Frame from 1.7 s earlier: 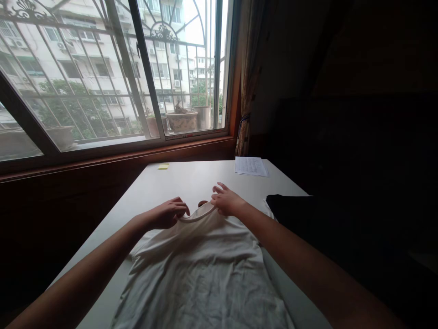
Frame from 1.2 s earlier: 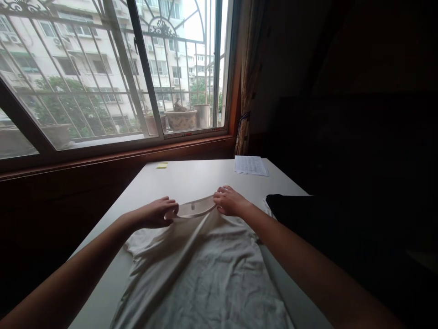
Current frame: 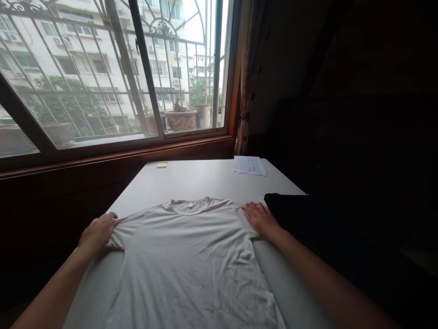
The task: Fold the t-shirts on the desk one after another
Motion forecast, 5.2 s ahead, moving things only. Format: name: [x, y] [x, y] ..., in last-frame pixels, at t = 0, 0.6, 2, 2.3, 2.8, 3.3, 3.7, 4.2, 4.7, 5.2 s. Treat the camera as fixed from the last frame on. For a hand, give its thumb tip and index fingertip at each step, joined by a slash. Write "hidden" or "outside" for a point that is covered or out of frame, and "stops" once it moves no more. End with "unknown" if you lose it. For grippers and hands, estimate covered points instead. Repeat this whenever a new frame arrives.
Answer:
white t-shirt: [193, 270] [195, 269] [194, 265] [194, 265] [195, 264] [194, 263] [194, 259] [194, 254] [195, 258] [196, 258]
left hand: [117, 220]/[117, 221] [172, 205]/[179, 203] [172, 205]/[177, 200] [171, 198]/[174, 193] [178, 211]/[178, 200] [178, 207]/[175, 196] unknown
right hand: [247, 214]/[241, 209] [210, 207]/[206, 206] [209, 210]/[205, 208] [211, 206]/[204, 200] [215, 214]/[212, 203] [207, 207]/[207, 195] unknown

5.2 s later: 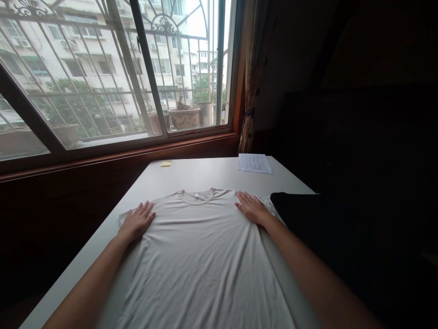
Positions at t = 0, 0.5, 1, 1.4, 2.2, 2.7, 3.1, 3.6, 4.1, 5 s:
white t-shirt: [201, 258] [198, 251] [198, 248] [199, 247] [198, 245] [197, 246] [198, 247] [197, 254] [196, 250] [195, 260]
left hand: [153, 214]/[153, 205] [150, 209]/[149, 200] [150, 205]/[150, 197] unknown
right hand: [237, 204]/[237, 194] [236, 198]/[234, 190] [235, 196]/[233, 188] [235, 194]/[233, 187] [234, 193]/[232, 185] [243, 191]/[242, 184] [237, 202]/[235, 190] [227, 241]/[224, 221] [221, 224]/[219, 208] outside

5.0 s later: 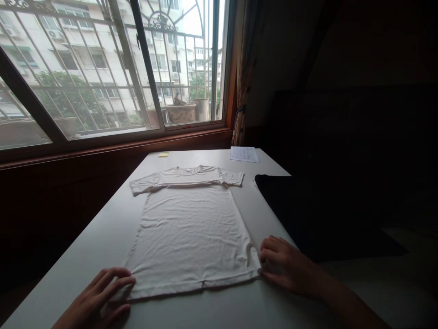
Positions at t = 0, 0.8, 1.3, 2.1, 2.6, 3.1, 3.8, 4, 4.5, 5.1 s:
white t-shirt: [190, 219] [188, 228] [185, 242] [190, 238] [190, 237] [193, 234] [187, 234] [184, 235] [187, 231] [190, 228]
right hand: [264, 272]/[263, 266] [277, 284]/[271, 288] outside [234, 278]/[226, 246] [243, 254]/[234, 233] [233, 190]/[231, 185] [227, 194]/[227, 186] [223, 195]/[222, 187] [214, 189]/[215, 181] [232, 182]/[233, 178]

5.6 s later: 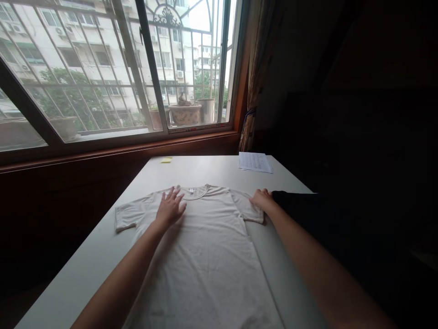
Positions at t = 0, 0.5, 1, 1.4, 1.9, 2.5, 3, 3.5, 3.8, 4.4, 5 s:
white t-shirt: [194, 253] [190, 251] [191, 251] [193, 251] [194, 252] [196, 248] [194, 244] [192, 239] [192, 239] [194, 241] [194, 242]
left hand: [185, 204]/[185, 195] [242, 230]/[244, 217] [242, 229]/[245, 218] [241, 243]/[250, 242] [204, 219]/[210, 214] [218, 194]/[219, 186] [224, 189]/[221, 181] [229, 186]/[225, 181] [227, 187]/[226, 180] [230, 197]/[235, 194] [232, 200]/[235, 191]
right hand: [252, 198]/[256, 194] [255, 203]/[257, 192] [255, 191]/[258, 181] [238, 194]/[236, 184] [238, 207]/[234, 206] [246, 220]/[243, 218] [247, 219]/[245, 220] [249, 219]/[246, 219] [250, 220]/[246, 218] [250, 219]/[245, 219] [249, 222]/[239, 216]

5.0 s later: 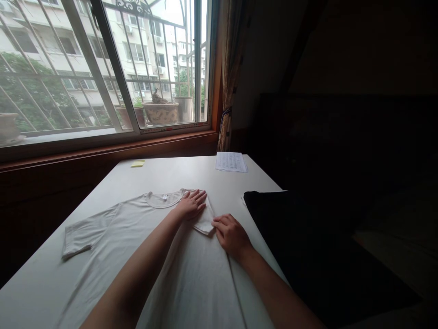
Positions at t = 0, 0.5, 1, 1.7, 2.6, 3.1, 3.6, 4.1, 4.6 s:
white t-shirt: [161, 260] [166, 268] [160, 287] [154, 304] [168, 271] [172, 256] [172, 251] [168, 261] [167, 272]
left hand: [205, 205]/[209, 195] [183, 204]/[187, 194] [70, 280]/[86, 256] [54, 316]/[75, 283] [128, 229]/[130, 215] [134, 218]/[135, 206] [134, 215]/[136, 203] [114, 226]/[119, 215] outside
right hand: [220, 229]/[210, 224] [220, 230]/[212, 225] [212, 228]/[205, 220] [194, 242]/[192, 224] [196, 218]/[197, 204] [197, 209]/[197, 196] [197, 204]/[197, 193] [197, 213]/[192, 205] outside/[183, 317]

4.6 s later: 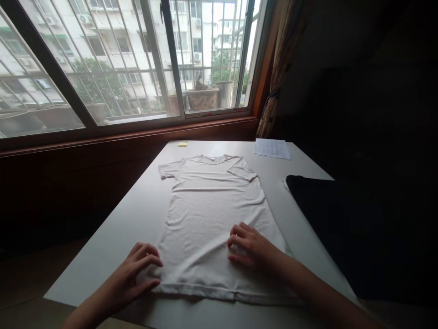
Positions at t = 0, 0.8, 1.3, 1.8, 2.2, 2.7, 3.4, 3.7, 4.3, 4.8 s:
white t-shirt: [216, 218] [223, 225] stops
left hand: [155, 278]/[162, 267] [171, 325]/[189, 310] outside/[173, 325] [167, 317]/[170, 317] [156, 326]/outside [150, 280]/[150, 286] [177, 200]/[175, 200] [176, 199]/[175, 201] [171, 198]/[171, 199] [172, 223]/[171, 225]
right hand: [230, 256]/[229, 248] [253, 282]/[250, 268] [201, 314]/[201, 310] [196, 309]/[203, 315] [181, 318]/[181, 313] [173, 317]/[177, 323] [161, 324]/[163, 327] [159, 328]/[161, 328] outside outside

